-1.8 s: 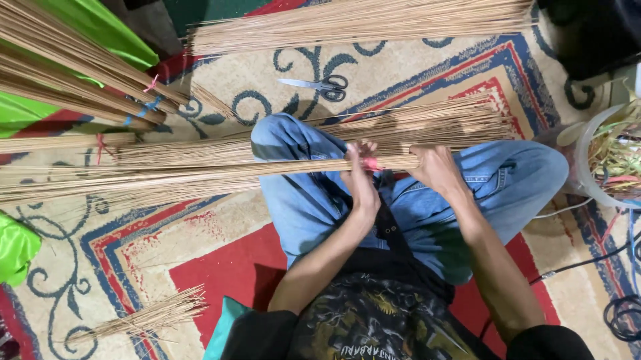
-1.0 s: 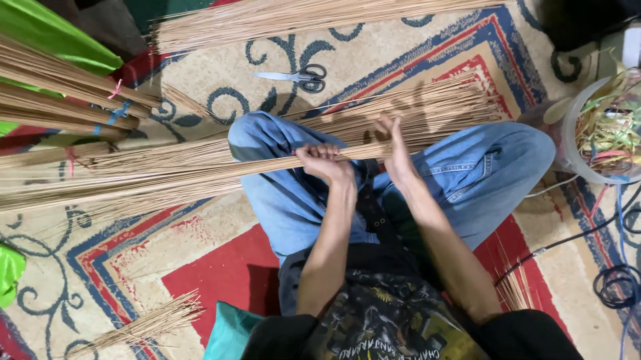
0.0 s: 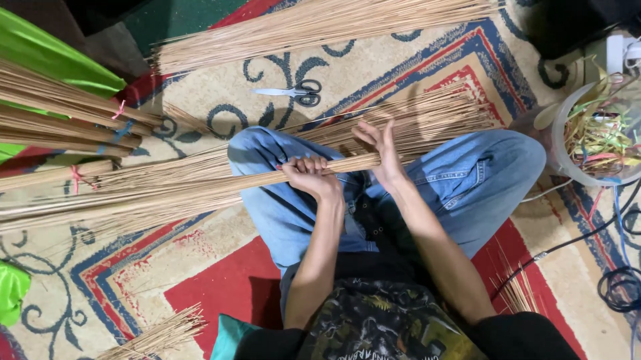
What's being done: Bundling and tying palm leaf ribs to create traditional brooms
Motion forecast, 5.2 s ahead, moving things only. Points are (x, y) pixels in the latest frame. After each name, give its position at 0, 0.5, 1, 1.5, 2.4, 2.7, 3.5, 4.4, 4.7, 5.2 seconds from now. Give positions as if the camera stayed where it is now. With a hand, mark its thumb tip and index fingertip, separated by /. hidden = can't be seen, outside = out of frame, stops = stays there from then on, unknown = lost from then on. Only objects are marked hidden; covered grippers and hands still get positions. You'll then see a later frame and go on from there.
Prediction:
palm rib bundle with red tie: (195, 191) (192, 176) (195, 170) (177, 184) (160, 209) (150, 225) (219, 137) (213, 137) (265, 165) (255, 159)
left hand: (292, 158)/(301, 175) (293, 136)/(304, 154) (283, 122)/(294, 138) (267, 123)/(275, 140) (253, 129)/(261, 148) (248, 135)/(254, 156) (327, 94)/(329, 112) (324, 88)/(328, 105) (334, 74)/(337, 87) (337, 73)/(341, 84)
right hand: (394, 122)/(364, 119) (388, 107)/(389, 97) (370, 100)/(373, 98) (359, 96)/(364, 96) (360, 103)/(368, 103) (355, 108)/(362, 106) (425, 80)/(421, 88) (426, 75)/(418, 81) (415, 75)/(408, 81) (411, 74)/(401, 80)

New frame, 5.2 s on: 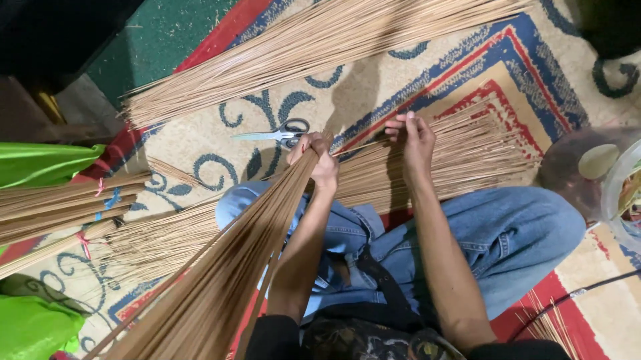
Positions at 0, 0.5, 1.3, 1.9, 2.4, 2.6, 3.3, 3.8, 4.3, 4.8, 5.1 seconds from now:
palm rib bundle with red tie: (230, 265) (128, 252) (46, 243) (48, 232) (79, 191) (94, 147) (81, 98) (79, 103) (75, 99) (39, 64) (42, 52)
palm rib bundle with pink bow: (50, 251) (50, 251) (50, 251) (50, 251) (50, 251) (50, 251) (50, 251) (50, 251) (50, 251) outside outside
left hand: (316, 137)/(323, 148) (283, 150)/(284, 165) (152, 272)/(164, 289) (142, 301)/(149, 296) (123, 314)/(116, 269) (111, 305)/(119, 279) (131, 248)/(129, 243) (122, 245)/(119, 247) (94, 245)/(91, 256) (94, 235)/(93, 256) (112, 221)/(107, 236)
right hand: (412, 114)/(400, 119) (397, 125)/(373, 122) (238, 215)/(215, 201) (215, 260)/(194, 245) (207, 244)/(208, 239) (179, 247)/(176, 244) (161, 202)/(158, 197) (153, 202)/(154, 193) (150, 216)/(154, 188) (159, 211)/(152, 192) (167, 206)/(162, 189)

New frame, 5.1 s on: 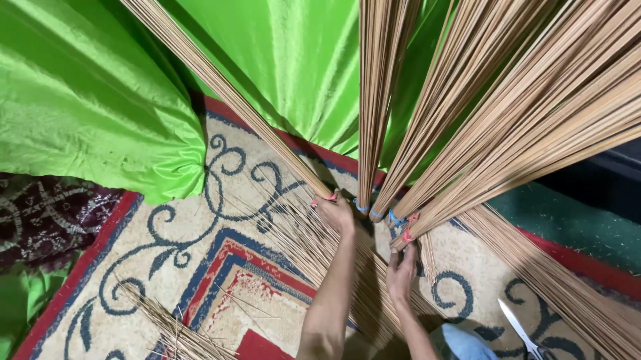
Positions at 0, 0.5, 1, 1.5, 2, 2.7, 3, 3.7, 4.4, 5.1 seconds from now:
palm rib bundle with red tie: (531, 155) (529, 146) (539, 206) (518, 193) (483, 114) (476, 89) (433, 80) (350, 75) (372, 69) (360, 68)
palm rib bundle with pink bow: (225, 92) (230, 107) (249, 123) (300, 116) (316, 66) (301, 55) (300, 66) (299, 72) (295, 66) (314, 65)
left hand: (339, 197)/(319, 196) (339, 210)/(320, 206) (347, 206)/(326, 204) (339, 178)/(328, 178) (344, 176)/(333, 173) (338, 177)/(321, 163) (335, 180)/(321, 169) (333, 177)/(325, 167) (333, 176)/(326, 167) (326, 175)/(317, 162)
right hand: (396, 251)/(408, 240) (393, 249)/(405, 238) (393, 249)/(401, 241) (389, 252)/(396, 238) (373, 237)/(376, 220) (357, 226)/(366, 211) (346, 220)/(353, 208) (337, 188)/(345, 176) (341, 188)/(349, 174) (330, 183)/(336, 177)

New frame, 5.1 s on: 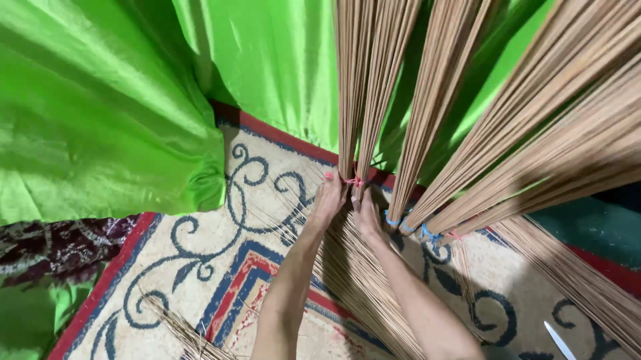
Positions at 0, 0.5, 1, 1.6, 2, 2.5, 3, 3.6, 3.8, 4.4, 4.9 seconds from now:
palm rib bundle with red tie: (386, 75) (387, 93) (375, 98) (371, 103) (368, 102) (370, 103) (385, 98) (381, 73) (378, 78) (352, 68) (354, 73)
palm rib bundle with pink bow: (352, 80) (332, 95) (324, 94) (326, 100) (291, 99) (285, 109) (340, 97) (341, 75) (328, 81) (320, 69) (279, 78)
left hand: (350, 187)/(340, 174) (348, 191)/(335, 163) (342, 168)/(329, 150) (333, 167)/(321, 147) (314, 163)/(297, 146) (311, 177)/(296, 163) (347, 167)/(334, 149) (350, 174)/(337, 149) (347, 177)/(325, 144) (345, 179)/(336, 160) (353, 241)/(334, 219)
right hand: (354, 196)/(360, 189) (352, 195)/(365, 183) (352, 192)/(361, 183) (348, 188)/(360, 177) (347, 187)/(358, 179) (348, 186)/(357, 176) (361, 195)/(364, 177) (353, 194)/(358, 179) (348, 198)/(365, 181) (353, 203)/(357, 185) (365, 257)/(363, 241)

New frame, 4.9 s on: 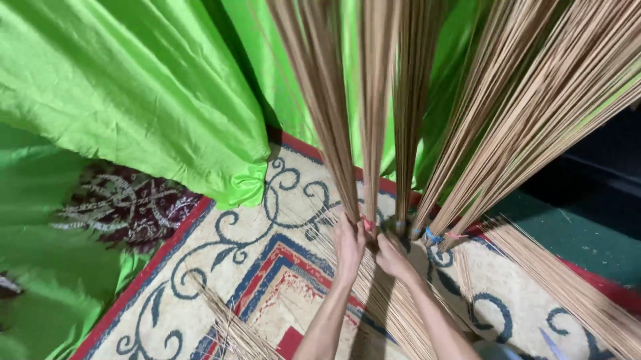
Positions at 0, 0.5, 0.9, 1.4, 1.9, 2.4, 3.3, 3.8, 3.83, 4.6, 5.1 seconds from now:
palm rib bundle with red tie: (377, 105) (432, 122) (507, 157) outside outside outside (585, 99) (597, 108) (595, 108) outside outside
palm rib bundle with pink bow: (322, 100) (364, 129) (423, 154) (626, 204) outside (617, 66) (554, 96) (575, 103) (574, 103) outside outside
left hand: (366, 226)/(353, 208) (390, 270)/(380, 251) (429, 292)/(407, 263) (536, 317)/(512, 292) (563, 237)/(538, 218) (543, 197)/(517, 186) (515, 182)/(484, 178) (521, 186)/(494, 172) (521, 187)/(494, 172) (548, 263)/(526, 242) outside
right hand: (377, 255)/(375, 242) (410, 290)/(404, 288) (433, 301)/(436, 296) (522, 321)/(522, 302) (547, 249)/(548, 241) (530, 207)/(540, 182) (510, 198)/(515, 182) (520, 212)/(526, 188) (520, 213)/(526, 189) (558, 274)/(562, 265) outside

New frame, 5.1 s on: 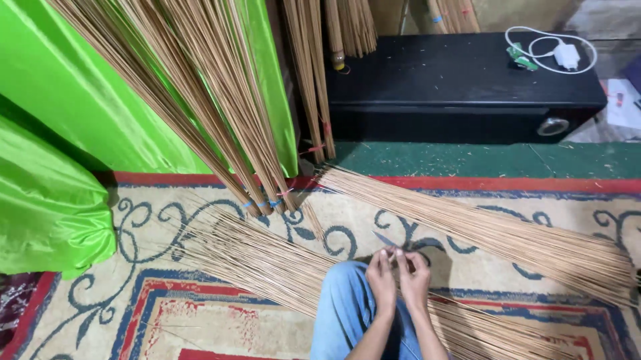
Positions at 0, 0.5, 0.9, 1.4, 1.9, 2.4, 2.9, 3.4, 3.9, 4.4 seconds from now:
bunch of loose palm ribs: (306, 280) (306, 280) (306, 280) (377, 292) (388, 301) (393, 303) (407, 299) (400, 298) (409, 312) (399, 305)
left hand: (383, 252)/(390, 247) (441, 308)/(440, 300) (463, 299)/(457, 283) (437, 352)/(440, 302) (431, 345)/(433, 306) (431, 341)/(430, 311) (446, 352)/(450, 311) (434, 332)/(443, 309) (452, 343)/(461, 321) (427, 336)/(433, 305)
right hand: (402, 253)/(399, 257) (458, 311)/(442, 293) (458, 328)/(448, 301) (447, 358)/(462, 308) (449, 359)/(458, 314) outside/(452, 318) (458, 337)/(459, 311) (456, 339)/(464, 315) (484, 351)/(480, 324) outside/(492, 325)

